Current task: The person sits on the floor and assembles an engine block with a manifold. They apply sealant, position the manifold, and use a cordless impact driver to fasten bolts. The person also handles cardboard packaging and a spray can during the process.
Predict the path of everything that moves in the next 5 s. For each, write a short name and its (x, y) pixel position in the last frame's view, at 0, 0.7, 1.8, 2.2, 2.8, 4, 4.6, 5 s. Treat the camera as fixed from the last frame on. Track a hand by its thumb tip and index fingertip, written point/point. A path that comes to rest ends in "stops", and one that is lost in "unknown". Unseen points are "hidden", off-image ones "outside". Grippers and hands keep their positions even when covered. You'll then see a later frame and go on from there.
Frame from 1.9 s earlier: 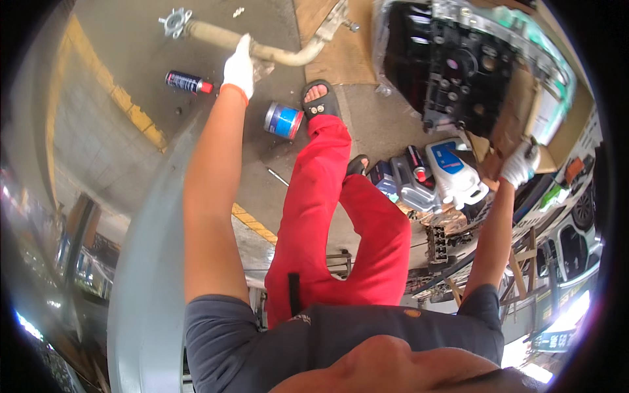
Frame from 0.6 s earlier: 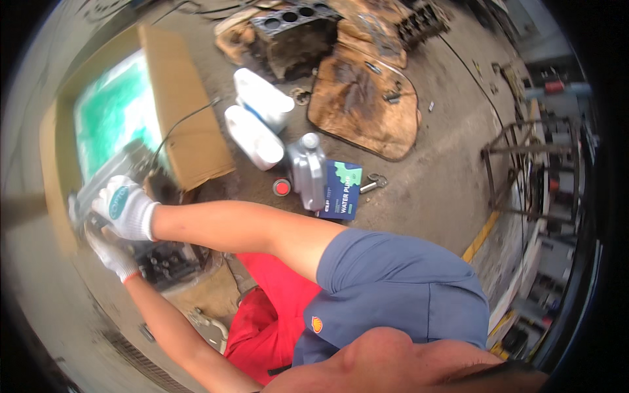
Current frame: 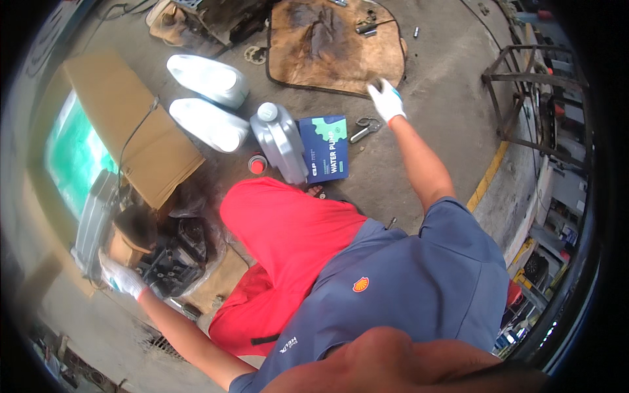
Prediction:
oil filter wrench: (366, 129) (362, 121) (153, 269) (152, 257) (174, 274) (175, 266) stops
left hand: (102, 257)/(101, 249) (108, 259)/(106, 252) (135, 283)/(138, 267) (140, 270)/(143, 265) (165, 289)/(163, 287) (151, 277)/(161, 276) (151, 278)/(157, 272) (150, 284)/(153, 277)
right hand: (367, 85)/(379, 78) (350, 126)/(358, 121) (176, 269)/(170, 249) (160, 268)/(163, 253) (176, 286)/(174, 271) (178, 284)/(176, 271) (170, 284)/(169, 273) (172, 285)/(171, 275)

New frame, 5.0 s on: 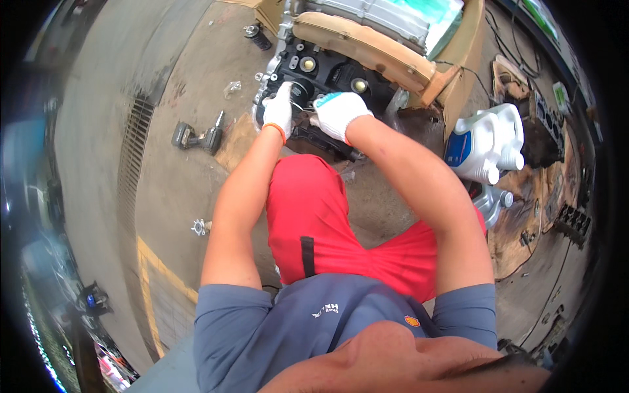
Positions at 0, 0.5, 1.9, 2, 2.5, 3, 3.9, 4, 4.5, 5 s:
oil filter wrench: (308, 110) (302, 105) (465, 162) (516, 198) (504, 235) stops
large cardboard box with foam lining: (423, 25) (423, 25) (423, 25) (423, 25) (423, 25) (423, 25) (443, 33) (443, 29) (433, 11) (420, 6)
black oil filter: (300, 92) (297, 95) hidden hidden (288, 98) stops
left hand: (286, 82)/(290, 86) (287, 82)/(295, 89) (362, 42)/(354, 32) (388, 39)/(378, 28) (406, 45)/(393, 43) (389, 40)/(383, 39) (377, 35)/(369, 34) (379, 34)/(375, 32) (442, 142)/(435, 118) (445, 144)/(437, 128)
right hand: (315, 116)/(322, 115) (318, 104)/(318, 102) (487, 194)/(494, 181) (519, 214)/(523, 208) (510, 237)/(509, 233) (468, 141)/(464, 124) (445, 141)/(442, 120) (444, 142)/(443, 119) (435, 125)/(436, 114) (446, 105)/(444, 100)

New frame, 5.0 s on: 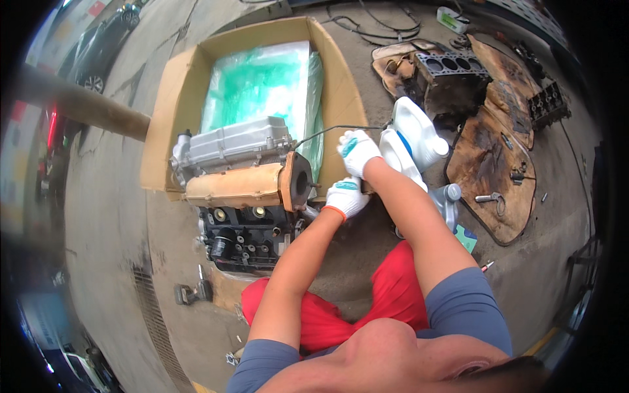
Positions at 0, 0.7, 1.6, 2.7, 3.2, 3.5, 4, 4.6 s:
large cardboard box with foam lining: (260, 98) (270, 102) (264, 100) (260, 104) (264, 112) (273, 118) (274, 115) (279, 121)
white plastic jug with blue label: (401, 160) (401, 160) (402, 173) (404, 147) stops
second white plastic jug: (419, 132) (419, 132) (421, 122) (432, 121) stops
left hand: (368, 192)/(355, 181) (372, 193)/(365, 188) (330, 183)/(321, 182) (390, 194)/(358, 164) (393, 195)/(372, 169) (363, 186)/(359, 164) (248, 183)/(242, 177) (249, 188)/(241, 178)
right hand: (347, 157)/(344, 152) (334, 157)/(337, 153) (405, 150)/(409, 138) (346, 90)/(358, 73) (352, 72)/(350, 54) (355, 76)/(354, 66) (364, 79)/(364, 76) (372, 85)/(377, 81)

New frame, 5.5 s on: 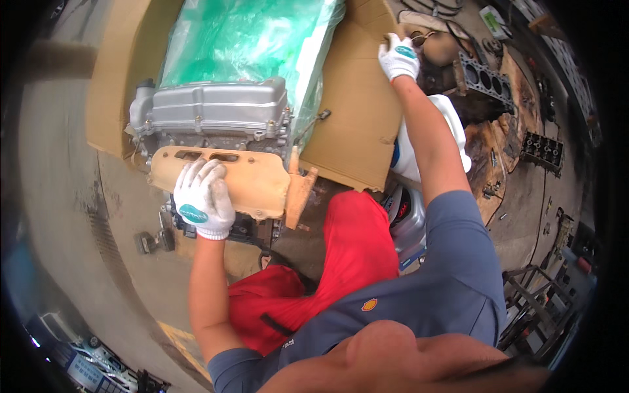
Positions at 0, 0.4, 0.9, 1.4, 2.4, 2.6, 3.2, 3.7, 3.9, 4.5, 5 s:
large cardboard box with foam lining: (255, 49) (256, 53) (270, 60) (268, 59) (285, 51) (304, 68) (318, 78) (285, 58) (278, 58) (272, 47) (266, 37)
left hand: (220, 178)/(222, 167) (215, 175)/(218, 167) (234, 170)/(236, 158) (296, 194)/(284, 173) (284, 175)/(272, 158) (283, 173)/(271, 150) (382, 149)/(375, 126) (382, 146)/(373, 127) (381, 140)/(371, 120) (372, 133)/(362, 115) (373, 140)/(363, 123)
right hand: (383, 43)/(389, 35) (357, 78)/(382, 55) (338, 176)/(337, 162) (337, 175)/(332, 162) (349, 140)/(340, 139) (379, 152)/(369, 143) (414, 192)/(421, 177) (378, 211)/(391, 198) (382, 208)/(399, 192) (371, 216)/(383, 204) (380, 222)/(391, 212)

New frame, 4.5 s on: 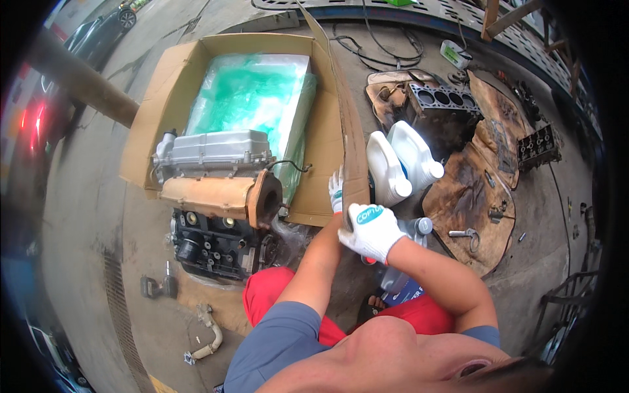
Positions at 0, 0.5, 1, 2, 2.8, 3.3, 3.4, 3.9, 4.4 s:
left hand: (355, 179)/(345, 167) (360, 189)/(349, 176) (362, 195)/(353, 180) (341, 227)/(335, 212) (332, 234)/(324, 212) (339, 229)/(330, 209) (340, 230)/(331, 209) (335, 231)/(331, 213) (311, 236)/(302, 224)
right hand: (343, 230)/(356, 220) (359, 242)/(371, 234) (364, 252)/(378, 246) (418, 184)/(430, 181) (424, 162)/(435, 152) (375, 185)/(368, 168) (348, 196)/(343, 182) (340, 215)/(329, 194) (333, 211)/(322, 193)

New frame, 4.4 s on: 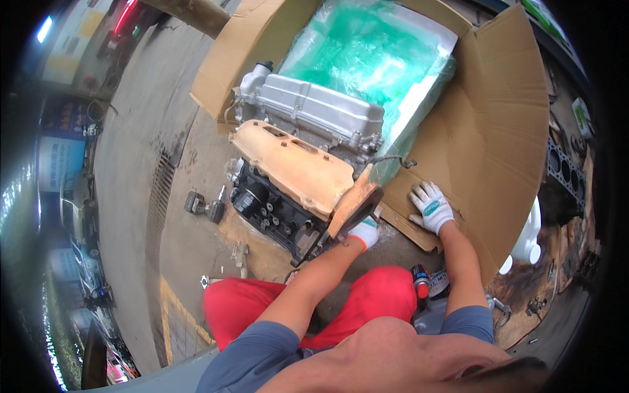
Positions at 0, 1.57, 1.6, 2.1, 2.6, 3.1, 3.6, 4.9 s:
large cardboard box with foam lining: (378, 69) (385, 100) (387, 101) (388, 108) (392, 107) (428, 93) stops
engine with exhaust manifold: (300, 169) (304, 170) (306, 169) (306, 166) (307, 165) (303, 159) (311, 166) (321, 159)
left hand: (380, 230)/(377, 210) (328, 200)/(324, 159) (329, 201)/(325, 160) (323, 198)/(324, 167) (335, 196)/(337, 171) (354, 199)/(357, 169) (288, 253)/(284, 233) (285, 255)/(273, 243)
right hand: (413, 216)/(412, 192) (373, 158)/(371, 151) (373, 160)/(372, 152) (367, 168)/(369, 166) (374, 174)/(378, 175) (406, 129)/(394, 136) (401, 147)/(398, 144) (421, 161)/(412, 159)

